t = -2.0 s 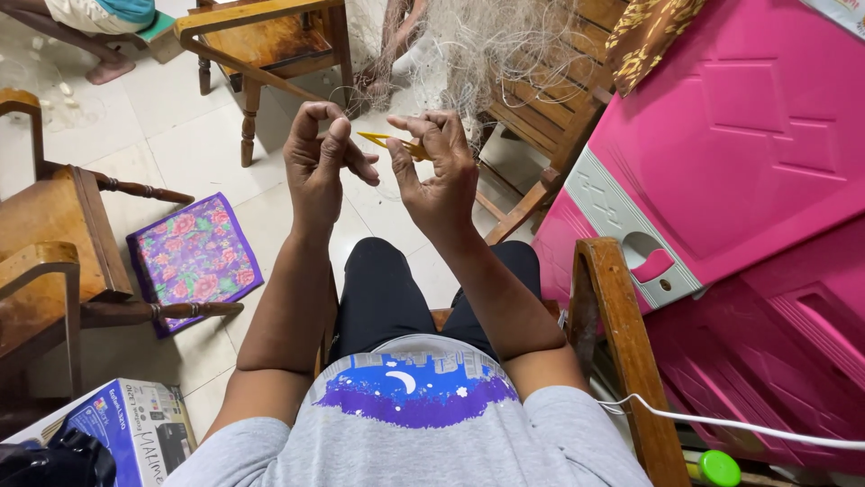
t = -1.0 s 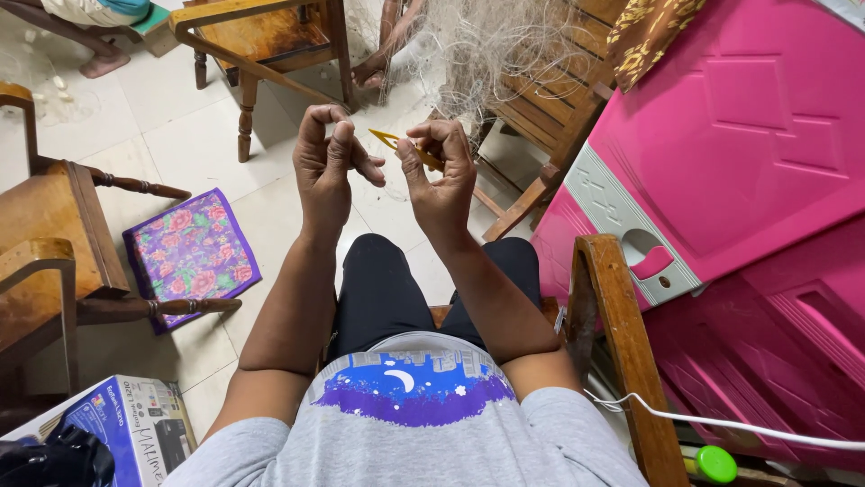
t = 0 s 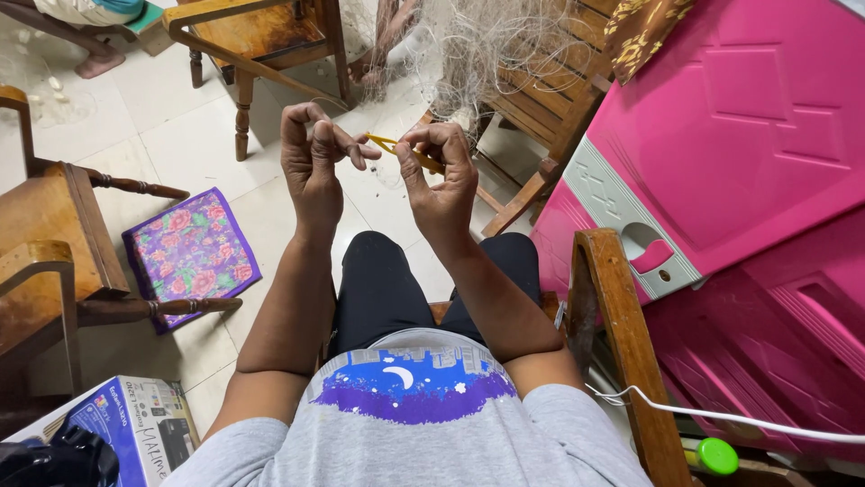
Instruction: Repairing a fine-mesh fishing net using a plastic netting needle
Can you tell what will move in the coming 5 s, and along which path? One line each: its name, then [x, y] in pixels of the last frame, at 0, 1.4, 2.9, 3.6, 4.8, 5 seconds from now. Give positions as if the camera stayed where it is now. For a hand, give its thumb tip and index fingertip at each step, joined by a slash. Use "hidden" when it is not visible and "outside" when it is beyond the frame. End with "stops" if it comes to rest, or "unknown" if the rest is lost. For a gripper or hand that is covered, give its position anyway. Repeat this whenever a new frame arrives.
yellow plastic netting needle: [409, 153] [411, 150] [406, 145] [381, 136] [407, 239] [406, 234]
left hand: [319, 126]/[326, 119] [321, 119]/[325, 118] [316, 122]/[322, 118] [337, 122]/[342, 119] [335, 128]/[343, 114] [382, 152]/[358, 128]
right hand: [397, 143]/[406, 140] [404, 137]/[407, 134] [394, 133]/[401, 127] [373, 134]/[378, 116] [375, 223]/[363, 212] [366, 220]/[361, 213]

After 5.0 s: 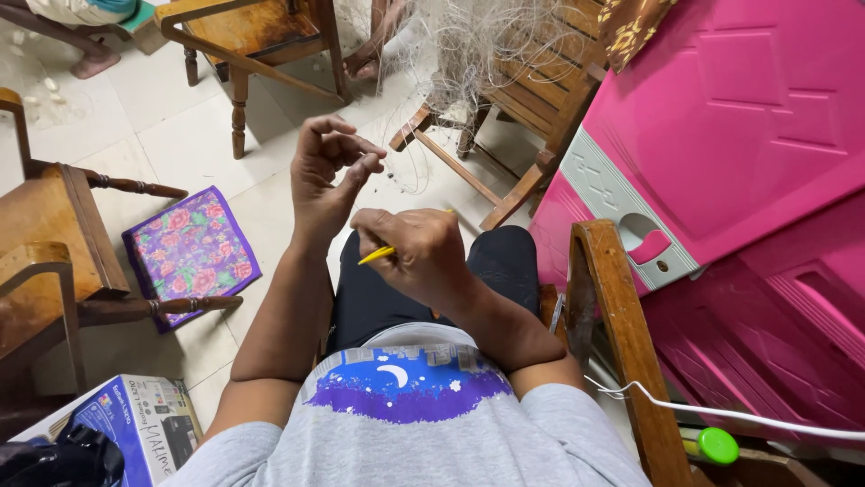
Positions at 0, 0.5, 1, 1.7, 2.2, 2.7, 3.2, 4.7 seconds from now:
yellow plastic netting needle: [403, 241] [391, 238] [414, 152] [427, 136] [399, 145] [441, 202] [431, 211] [386, 224]
translucent fine-mesh fishing net: [481, 41] [488, 36] [484, 28] [484, 33] [483, 36] [485, 36] [482, 35] [437, 42]
left hand: [376, 153]/[351, 129] [356, 152]/[359, 160] [336, 138]/[336, 145] [335, 144]/[335, 147] [345, 146]/[350, 146] [366, 149]/[368, 154] [349, 147]/[350, 143] [305, 141]/[310, 129]
right hand: [360, 226]/[355, 220] [343, 237]/[336, 214] [396, 153]/[381, 133] [386, 141]/[380, 135] [368, 154]/[365, 130] [445, 222]/[446, 209] [397, 207]/[382, 206] [353, 222]/[353, 226]

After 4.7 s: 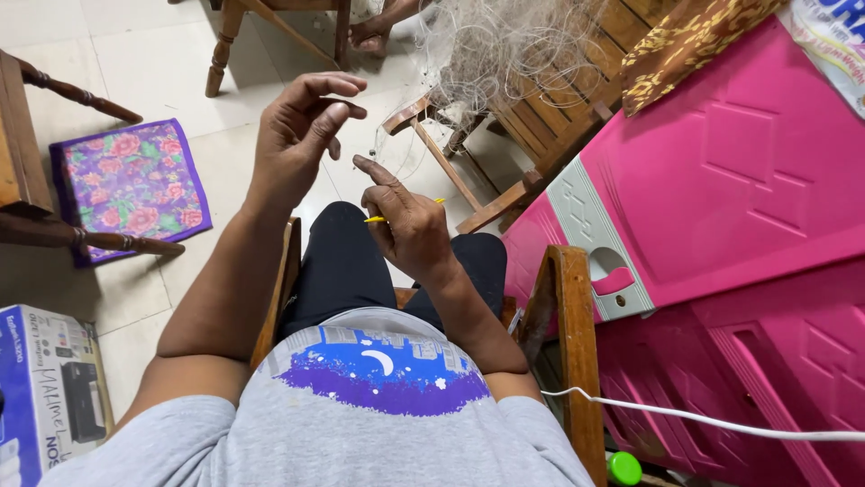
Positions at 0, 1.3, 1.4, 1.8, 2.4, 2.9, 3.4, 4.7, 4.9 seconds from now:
yellow plastic netting needle: [404, 211] [406, 215] [407, 215] [409, 214] [405, 209] [395, 189] [363, 158] [305, 28] [312, 24]
translucent fine-mesh fishing net: [507, 49] [501, 42] [499, 41] [493, 42] [488, 32] [475, 33] [462, 12] [445, 11] [448, 11]
left hand: [346, 107]/[354, 97] [318, 117]/[325, 121] [307, 111]/[323, 112] [351, 155]/[348, 135] [317, 114]/[326, 119] [296, 102]/[305, 105] [259, 80]/[272, 86] [278, 96]/[279, 110] [280, 94]/[285, 107]
right hand: [372, 202]/[369, 206] [375, 212]/[367, 210] [375, 211]/[368, 209] [374, 209]/[368, 208] [372, 202]/[367, 204] [372, 174]/[364, 180] [339, 149]/[333, 155] [324, 103]/[289, 73] [326, 101]/[288, 64]

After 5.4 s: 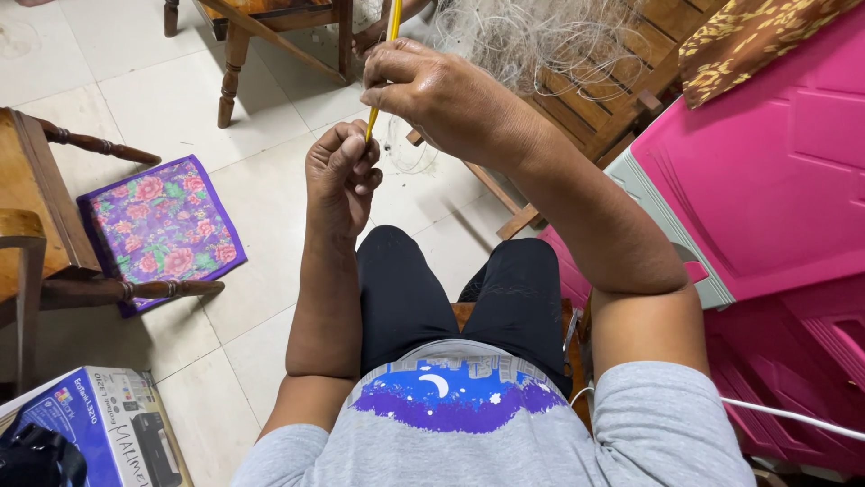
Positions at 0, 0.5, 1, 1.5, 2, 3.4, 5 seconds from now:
yellow plastic netting needle: [385, 65] [387, 58] [379, 69] [381, 89] [378, 89] [144, 17] [512, 25]
translucent fine-mesh fishing net: [530, 38] [534, 40] [530, 40] [531, 42] [531, 43] [581, 44] [500, 48]
left hand: [360, 142]/[354, 150] [357, 140]/[353, 147] [339, 137]/[352, 147] [349, 138]/[351, 154] [346, 132]/[355, 144] [358, 123]/[346, 138] [357, 107]/[357, 118]
right hand: [410, 138]/[366, 99] [382, 110]/[365, 87] [370, 141]/[362, 111] [399, 169]/[344, 107] [365, 130]/[356, 147] [558, 22]/[537, 31] [540, 9]/[516, 10]

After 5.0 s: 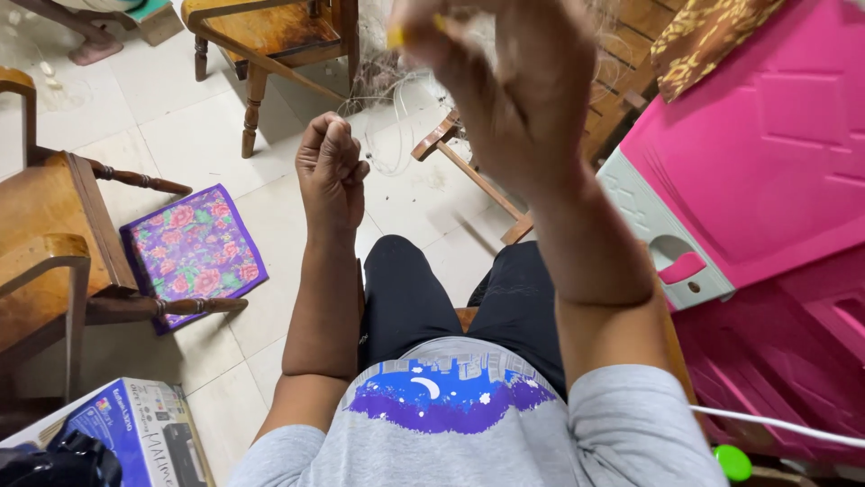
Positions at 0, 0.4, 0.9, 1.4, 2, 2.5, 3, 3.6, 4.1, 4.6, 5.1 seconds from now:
yellow plastic netting needle: [412, 31] [398, 139] [437, 144] [449, 134] [456, 140] [452, 131] [443, 139] [466, 207] [492, 227] [516, 215] [513, 206]
translucent fine-mesh fishing net: [466, 61] [519, 28] [528, 32] [532, 41] [536, 43] [537, 41] [544, 43] [535, 44] [538, 51] [533, 52] [529, 52]
left hand: [340, 123]/[341, 133] [347, 119]/[353, 120] [367, 118]/[368, 122] [384, 121]/[388, 124] [402, 128]/[404, 132] [416, 126]/[426, 119] [431, 125]/[433, 128] [404, 119]/[407, 127] [430, 147]/[433, 150] [428, 159]/[428, 148] [392, 135]/[394, 141]
right hand: [423, 14]/[421, 19] [389, 141]/[387, 137] [421, 146]/[420, 142] [443, 130]/[439, 132] [434, 132]/[438, 127] [440, 126]/[453, 125] [427, 156]/[425, 144] [457, 196]/[448, 168] [445, 206]/[439, 203] [475, 186]/[462, 184] [478, 180]/[467, 181]

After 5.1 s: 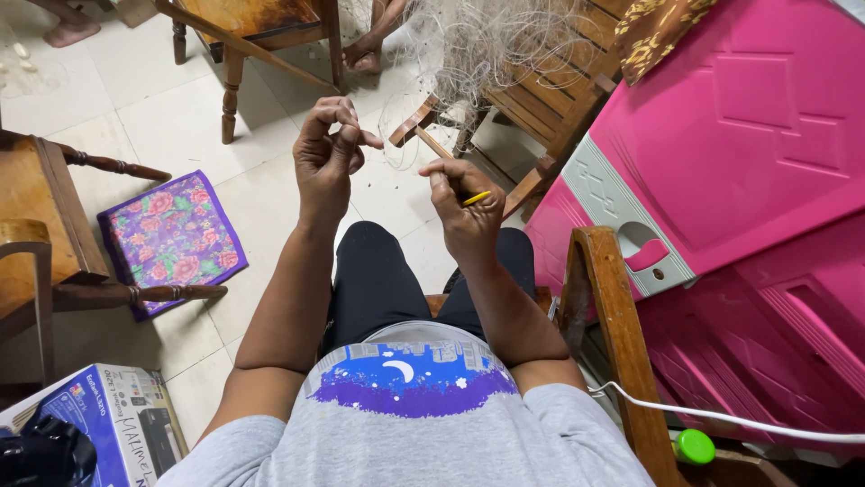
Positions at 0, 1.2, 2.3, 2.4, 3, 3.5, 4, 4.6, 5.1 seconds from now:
yellow plastic netting needle: [470, 199] [504, 258] [390, 154] [391, 153] [393, 129] [464, 97] [483, 130] [493, 93] [514, 70]
translucent fine-mesh fishing net: [489, 37] [491, 41] [498, 43] [498, 42] [500, 39] [498, 34] [493, 46] [489, 32] [468, 30]
left hand: [349, 124]/[352, 130] [321, 131]/[339, 138] [317, 119]/[376, 154] [311, 119]/[378, 153] [324, 129]/[394, 151] [359, 131]/[371, 149] [350, 148]/[361, 154] [337, 143]/[354, 153] [330, 142]/[333, 154]
right hand: [434, 172]/[422, 173] [508, 298]/[497, 274] [396, 164]/[401, 154] [397, 163]/[403, 158] [397, 137]/[397, 112] [487, 98]/[488, 78] [431, 157]/[435, 142] [439, 100]/[441, 110] [464, 65]/[460, 79]

